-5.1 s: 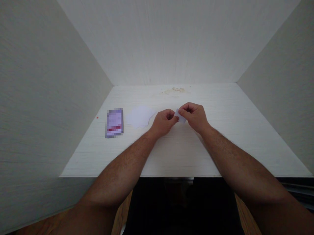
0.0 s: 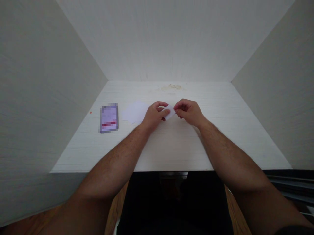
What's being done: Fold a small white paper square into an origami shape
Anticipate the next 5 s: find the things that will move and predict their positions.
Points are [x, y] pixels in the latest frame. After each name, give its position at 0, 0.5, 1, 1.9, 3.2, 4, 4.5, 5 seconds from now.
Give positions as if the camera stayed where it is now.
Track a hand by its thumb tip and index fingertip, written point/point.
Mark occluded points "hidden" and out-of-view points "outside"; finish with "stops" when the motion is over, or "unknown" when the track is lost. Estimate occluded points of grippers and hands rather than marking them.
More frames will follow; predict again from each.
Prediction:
small folded white paper: [169, 112] [170, 117] [169, 118] [170, 118] [168, 119] stops
left hand: [171, 111]/[167, 107] [172, 118]/[172, 116] [167, 119]/[172, 116] [168, 122]/[171, 113] [166, 124]/[172, 118] stops
right hand: [175, 111]/[175, 109] [179, 117]/[174, 118] [178, 118]/[172, 117] [179, 118]/[174, 117] [176, 120]/[174, 120] stops

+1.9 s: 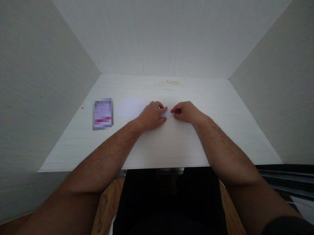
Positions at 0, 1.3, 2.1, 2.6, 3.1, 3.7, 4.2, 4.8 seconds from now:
right hand: [176, 115]/[171, 113] [174, 116]/[171, 116] [175, 116]/[171, 117] [174, 117]/[171, 117] [174, 117]/[170, 117] [172, 114]/[171, 115] [172, 113]/[172, 115] [169, 113]/[172, 115]

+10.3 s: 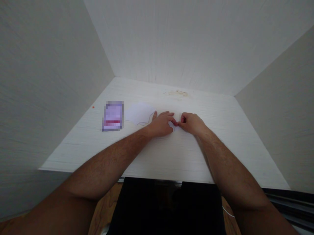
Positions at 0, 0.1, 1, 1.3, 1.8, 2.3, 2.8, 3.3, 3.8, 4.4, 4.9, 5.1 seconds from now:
small folded white paper: [173, 126] [173, 126] [173, 126] [173, 127] [173, 127] [173, 126] [174, 125] [176, 124] [175, 122] [176, 116] [176, 113] [174, 111]
left hand: [170, 129]/[177, 126] [169, 128]/[177, 126] [168, 125]/[178, 125] [167, 125]/[178, 124] [168, 127]/[177, 125] [167, 126]/[177, 125] [169, 127]/[176, 126] [173, 126]/[175, 120] [171, 123]/[173, 119] [177, 120]/[176, 112] [176, 115]/[175, 114] [176, 114]/[174, 110]
right hand: [177, 123]/[182, 124] [177, 123]/[182, 124] [178, 123]/[181, 124] [177, 123]/[181, 125] [174, 131]/[180, 131] [174, 127]/[180, 128] [175, 129]/[180, 126] [185, 121]/[183, 119] [179, 122]/[178, 118] [180, 117]/[182, 113] [182, 115]/[182, 108] [180, 115]/[181, 111]

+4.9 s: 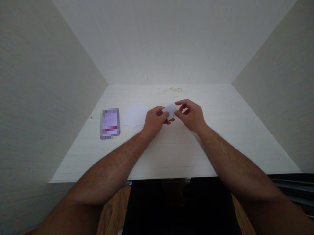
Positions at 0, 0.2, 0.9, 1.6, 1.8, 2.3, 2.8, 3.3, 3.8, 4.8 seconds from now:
small folded white paper: [170, 111] [168, 109] [171, 111] [172, 112] [172, 111] [172, 112] [172, 112] [173, 109] [172, 109] [176, 107]
left hand: [170, 113]/[170, 112] [170, 112]/[167, 109] [172, 112]/[174, 114] [172, 113]/[174, 115] [172, 113]/[174, 115] [172, 114]/[174, 115] [173, 113]/[174, 116] [178, 114]/[173, 115] [175, 113]/[170, 116] [166, 110]/[171, 115]
right hand: [176, 112]/[175, 105] [175, 113]/[175, 109] [175, 112]/[176, 113] [176, 112]/[177, 113] [176, 113]/[177, 114] [177, 113]/[178, 114] [177, 113]/[180, 113] [176, 111]/[182, 106] [174, 111]/[184, 106] [178, 108]/[187, 104]

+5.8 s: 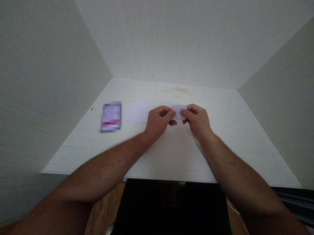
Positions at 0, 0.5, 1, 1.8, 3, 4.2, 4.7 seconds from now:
left hand: [177, 111]/[174, 114] [177, 111]/[175, 115] [177, 113]/[173, 119] [178, 115]/[171, 121] [175, 114]/[170, 120] [171, 110]/[169, 119] [172, 115]/[170, 116]
right hand: [180, 111]/[185, 114] [182, 109]/[184, 113] [181, 109]/[183, 114] [177, 113]/[181, 118] [174, 118]/[177, 120] [176, 120]/[178, 121] [180, 114]/[182, 117]

